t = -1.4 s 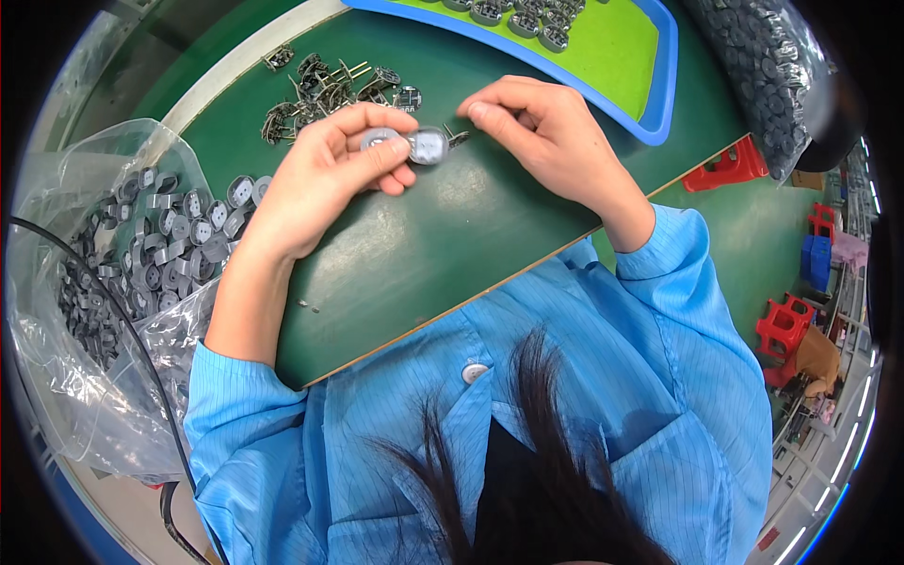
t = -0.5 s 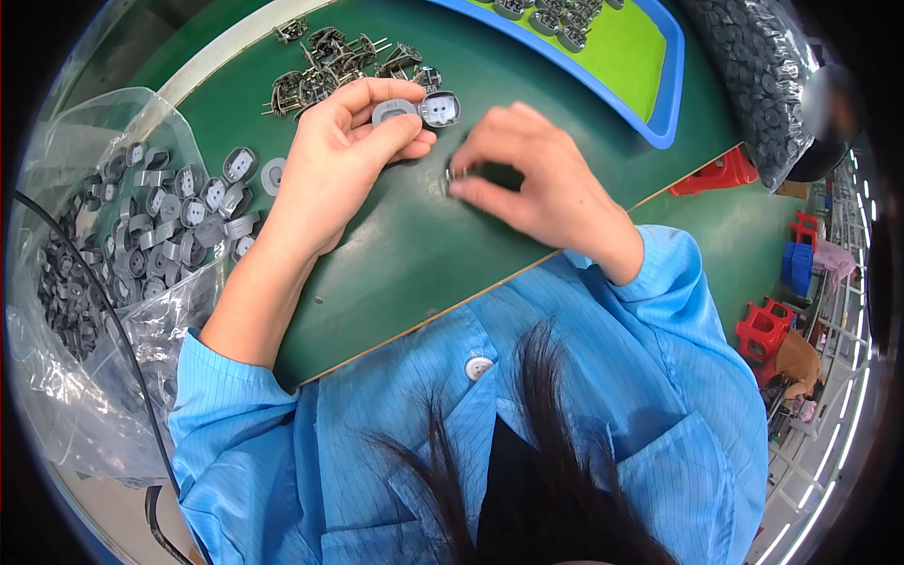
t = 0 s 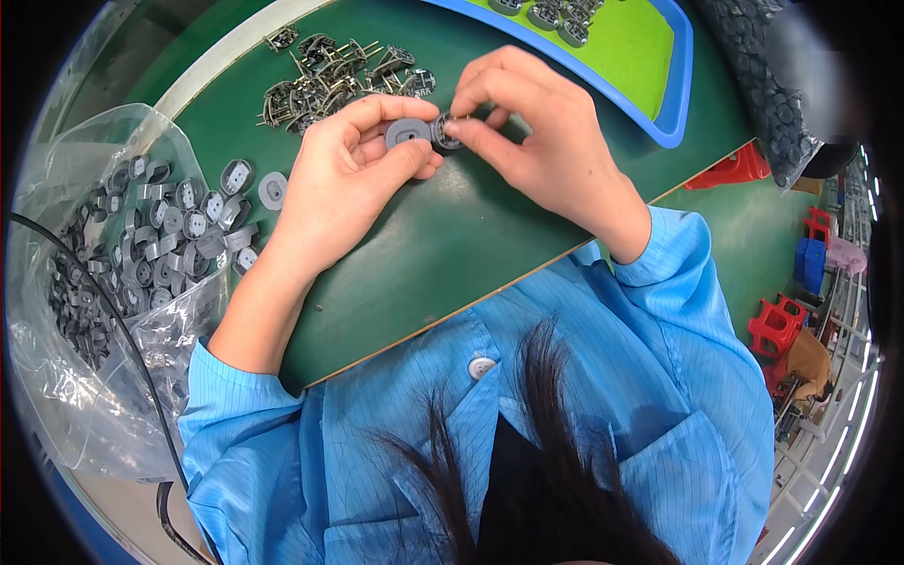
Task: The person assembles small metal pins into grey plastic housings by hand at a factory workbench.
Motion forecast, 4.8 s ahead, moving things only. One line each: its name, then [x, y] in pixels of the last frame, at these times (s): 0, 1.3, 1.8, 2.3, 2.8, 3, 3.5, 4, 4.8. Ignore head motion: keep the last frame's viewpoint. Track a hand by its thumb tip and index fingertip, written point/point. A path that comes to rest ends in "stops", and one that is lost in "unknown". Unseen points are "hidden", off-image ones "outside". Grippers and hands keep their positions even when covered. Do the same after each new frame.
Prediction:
grey plastic housing: [446, 133] outside [609, 1] [610, 2] [606, 3] [622, 6] hidden hidden hidden
grey plastic housing: [408, 136] [430, 162] [435, 182] [432, 180] [428, 182] [442, 176] [435, 165] [427, 145] [439, 170]
metal pin insert: [448, 131] outside outside [611, 1] [606, 2] [622, 4] hidden hidden hidden
metal pin insert: hidden hidden hidden hidden hidden hidden [424, 57] [436, 144] [443, 166]
left hand: [423, 145]/[433, 112] [441, 188]/[445, 121] [458, 207]/[452, 164] [450, 203]/[446, 158] [445, 208]/[445, 162] [458, 201]/[466, 155] [455, 197]/[448, 142] [441, 175]/[427, 123] [444, 187]/[442, 140]
right hand: [453, 130]/[455, 101] outside/[621, 4] [504, 8]/[517, 1] [619, 5]/[629, 9] [612, 4]/[624, 11] [631, 3]/[649, 9] [427, 74]/[414, 53] [450, 140]/[443, 119] [443, 172]/[454, 144]

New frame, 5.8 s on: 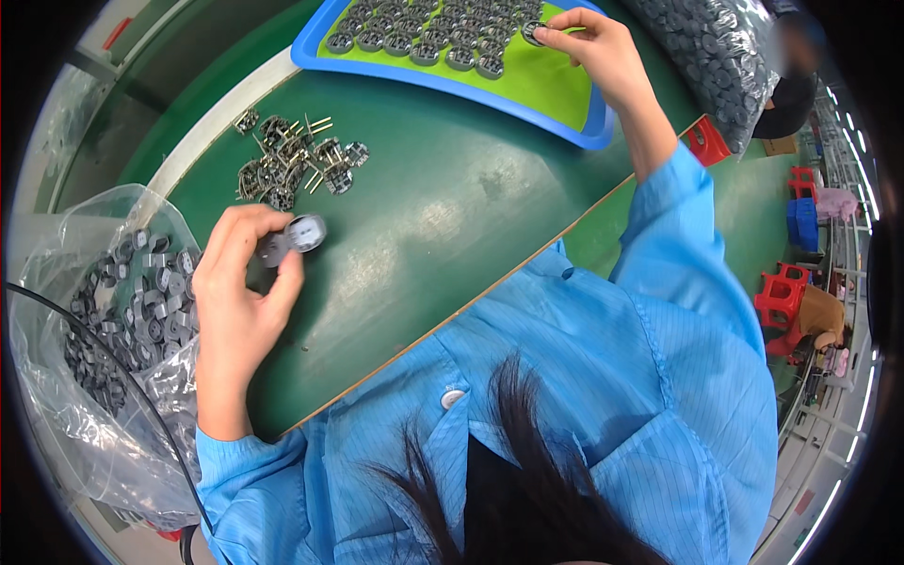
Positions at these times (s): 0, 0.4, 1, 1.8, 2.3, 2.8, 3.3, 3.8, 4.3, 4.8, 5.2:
grey plastic housing: [305, 232] [355, 199] [399, 221] [383, 201] [387, 190] [526, 47] hidden hidden hidden hidden hidden
grey plastic housing: [273, 249] [328, 210] [361, 232] [348, 210] [355, 198] [359, 219] [401, 240] [367, 211] [373, 209] [376, 219] [374, 227]
metal pin insert: [355, 153] [355, 153] [369, 158] [382, 200] [386, 195] [526, 44] hidden hidden hidden hidden hidden
metal pin insert: hidden hidden hidden hidden hidden hidden [323, 153] [403, 139] [443, 171] [371, 221] [373, 226]
left hand: [286, 256]/[286, 225] [343, 222]/[343, 186] [382, 230]/[384, 209] [360, 209]/[370, 189] [347, 195]/[361, 181] [376, 234]/[360, 188] [403, 241]/[406, 211] [379, 221]/[374, 182] [388, 231]/[372, 187] [393, 237]/[375, 200] [390, 239]/[373, 201]
right hand: [531, 42]/[539, 39] [528, 33]/[544, 35] [373, 169]/[375, 149] [386, 197]/[386, 182] [394, 198]/[389, 173] [529, 52]/[536, 43] [415, 72]/[414, 51] [414, 141]/[408, 129] [448, 172]/[450, 154] [377, 210]/[385, 194] [381, 221]/[384, 206]

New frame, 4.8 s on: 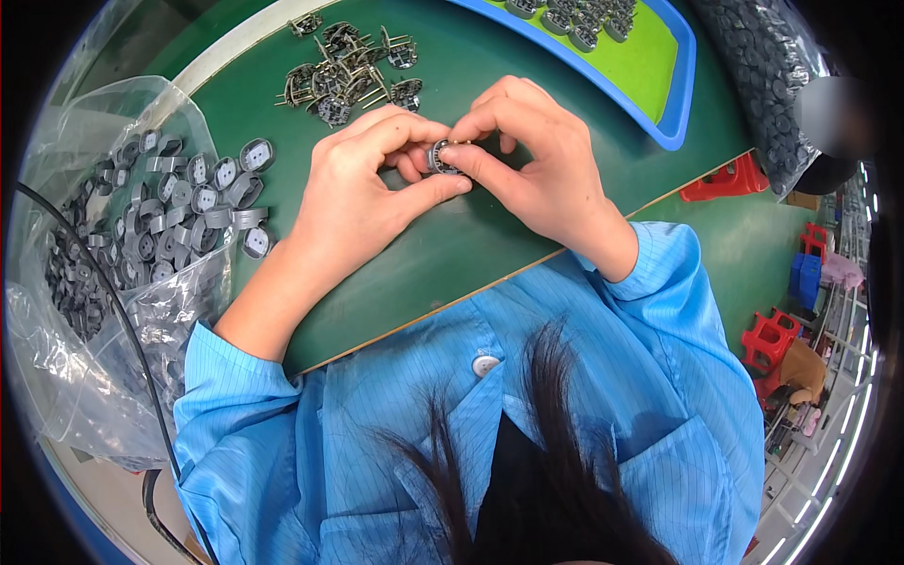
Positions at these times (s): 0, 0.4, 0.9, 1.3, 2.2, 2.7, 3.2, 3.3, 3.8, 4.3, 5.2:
grey plastic housing: [444, 157] [442, 163] [460, 175] [598, 45] hidden hidden hidden hidden hidden hidden hidden
grey plastic housing: [256, 154] [256, 154] [256, 154] [285, 134] [454, 141] [456, 146] [464, 137] [467, 150] [607, 52] hidden hidden
grey plastic housing: [244, 189] [244, 189] [255, 174] [264, 162] [410, 145] [414, 143] [424, 148] [419, 145] [433, 157] [432, 152] [430, 141]
metal pin insert: [446, 155] [446, 162] [464, 184] [605, 45] hidden hidden hidden hidden hidden hidden hidden
metal pin insert: [401, 52] [401, 52] [401, 52] [401, 52] [399, 48] [461, 143] [464, 145] [465, 160] [611, 48] hidden hidden
left hand: [454, 181]/[444, 137] [452, 183]/[446, 136] [297, 166]/[274, 92] [274, 159]/[267, 121] [426, 143]/[442, 123] [424, 144]/[440, 125] [431, 155]/[441, 128] [423, 152]/[431, 121] [432, 174]/[444, 128] [425, 159]/[439, 123] [437, 167]/[426, 121]
right hand: [446, 147]/[460, 133] [448, 160]/[452, 146] [470, 189]/[473, 162] [597, 60]/[606, 48] [416, 55]/[436, 46] [465, 140]/[468, 125] [469, 155]/[470, 136] [478, 161]/[478, 142] [603, 53]/[617, 50] [392, 25]/[415, 18] [482, 105]/[464, 93]

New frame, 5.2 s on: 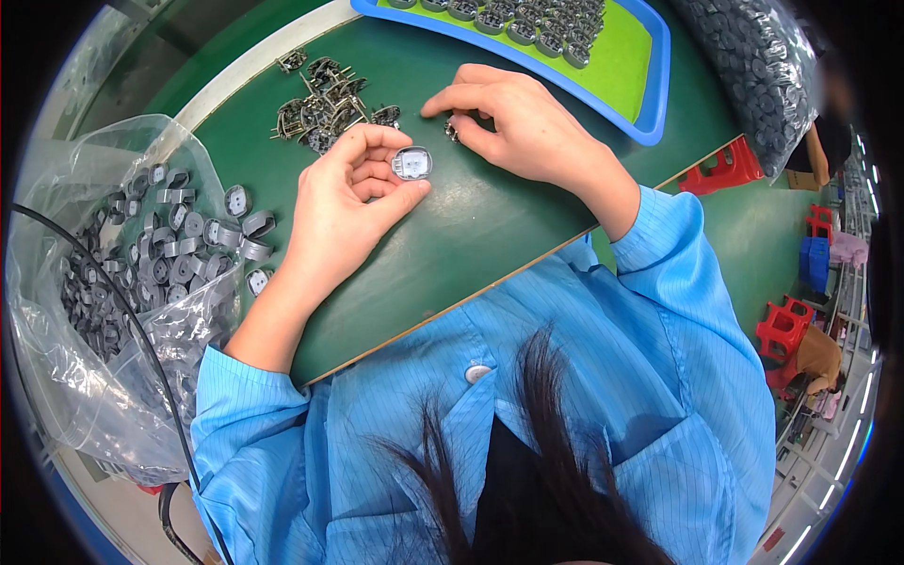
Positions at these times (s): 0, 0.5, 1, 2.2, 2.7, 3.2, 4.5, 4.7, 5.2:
grey plastic housing: [411, 162] [412, 167] [409, 169] [612, 4] stops
grey plastic housing: hidden hidden hidden [291, 208] [302, 188] [365, 155] [422, 167] [415, 166] [420, 178]
grey plastic housing: [237, 201] [237, 201] [237, 201] [303, 159] [307, 153] stops
metal pin insert: [453, 129] [453, 153] [411, 167] [612, 2] stops
metal pin insert: [386, 116] [386, 116] [386, 116] [386, 116] [386, 116] [451, 132] [420, 166] [413, 164] [421, 174]
left hand: [422, 185]/[409, 143] [422, 189]/[409, 145] [424, 189]/[408, 154] [300, 231]/[289, 193] [306, 191]/[306, 167] [383, 180]/[382, 130] [437, 188]/[424, 148] [434, 187]/[418, 151] [428, 188]/[422, 154]
right hand: [461, 122]/[444, 112] [456, 154]/[449, 138] [422, 168]/[424, 149] [618, 5]/[624, 6] [419, 100]/[415, 78] [473, 145]/[469, 122] [432, 163]/[442, 149] [427, 167]/[432, 142] [427, 175]/[433, 152]

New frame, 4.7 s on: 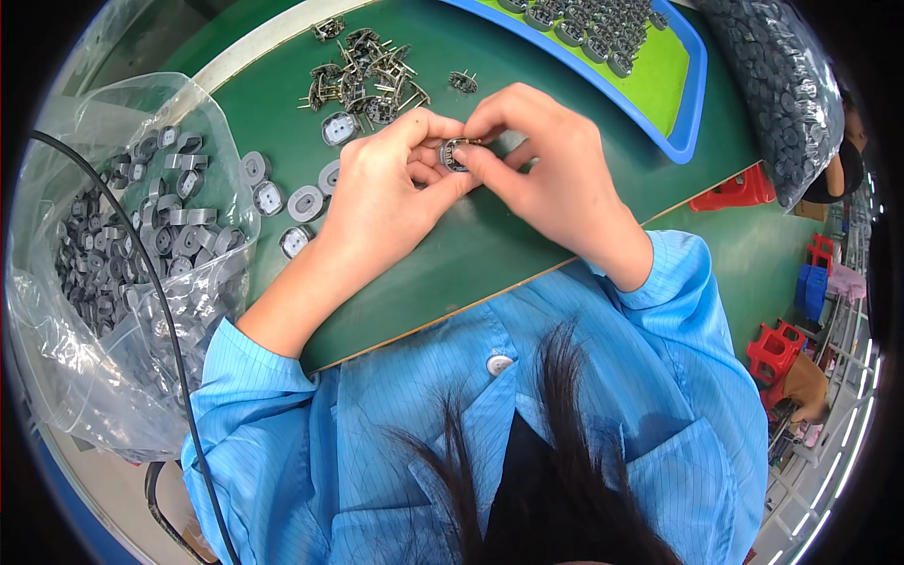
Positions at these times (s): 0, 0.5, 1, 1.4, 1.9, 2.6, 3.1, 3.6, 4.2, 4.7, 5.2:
grey plastic housing: [453, 154] [458, 167] [481, 163] [666, 37] hidden hidden hidden hidden hidden hidden hidden
grey plastic housing: [339, 129] [339, 129] [345, 126] [330, 140] [349, 159] [399, 122] [471, 142] [474, 140] [586, 104] [659, 42] hidden
grey plastic housing: [254, 168] [254, 168] [254, 168] [254, 168] [254, 168] [254, 168] [254, 168] [254, 168] [254, 168] [297, 145] [347, 124]
grey plastic housing: [268, 198] [268, 198] [268, 198] [268, 198] [268, 198] [268, 198] [268, 198] [268, 198] [268, 198] [290, 179] [315, 160]
metal pin insert: [456, 153] [463, 163] [479, 171] [668, 36] hidden hidden hidden hidden hidden hidden hidden
metal pin insert: [463, 82] [463, 82] [463, 82] [463, 82] [463, 82] [480, 129] [478, 141] [480, 138] [589, 107] [659, 41] hidden
left hand: [470, 178]/[458, 139] [464, 178]/[465, 143] [373, 148]/[354, 109] [346, 139]/[338, 123] [366, 166]/[354, 130] [411, 144]/[416, 98] [471, 155]/[469, 117] [475, 159]/[472, 118] [480, 186]/[464, 122] [317, 146]/[301, 104] [340, 150]/[337, 99]
right hand: [468, 157]/[476, 132] [467, 165]/[474, 142] [491, 177]/[490, 150] [663, 44]/[671, 42] [630, 12]/[636, 5] [476, 132]/[475, 111] [473, 131]/[488, 114] [478, 136]/[488, 128] [595, 104]/[602, 88] [661, 36]/[669, 34] [458, 141]/[450, 127]

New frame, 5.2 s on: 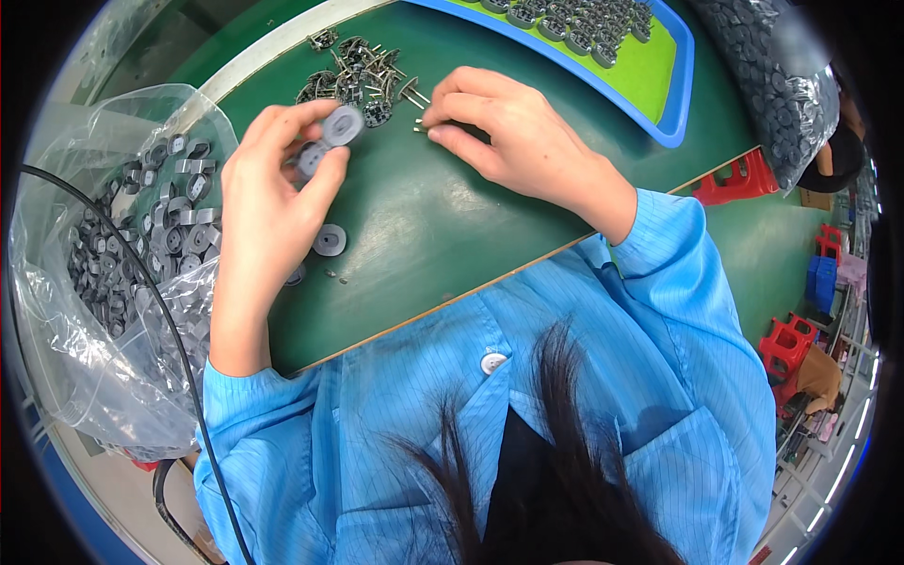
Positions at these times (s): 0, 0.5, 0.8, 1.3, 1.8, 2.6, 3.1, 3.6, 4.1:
grey plastic housing: [342, 126] [425, 122] [458, 145] [466, 142] [645, 48] hidden hidden hidden hidden
grey plastic housing: [314, 160] [387, 137] [424, 157] [435, 143] [449, 137] [351, 105] [415, 134] [451, 138] [468, 185]
metal pin insert: [424, 126] [462, 151] [459, 146] [461, 149] [642, 47] hidden hidden hidden hidden
metal pin insert: hidden hidden hidden hidden hidden [390, 97] [450, 91] [453, 137] [473, 183]
left hand: [337, 151]/[332, 104] [394, 97]/[417, 115] [434, 120]/[448, 139] [429, 120]/[434, 116] [439, 147]/[441, 116] [322, 95]/[349, 80] [428, 159]/[415, 112] [459, 158]/[444, 123] [458, 207]/[460, 163]
right hand: [448, 138]/[439, 125] [467, 150]/[464, 135] [465, 144]/[468, 130] [473, 154]/[475, 128] [641, 55]/[644, 46] [421, 103]/[405, 89] [461, 93]/[458, 78] [467, 133]/[472, 120] [482, 183]/[480, 158]

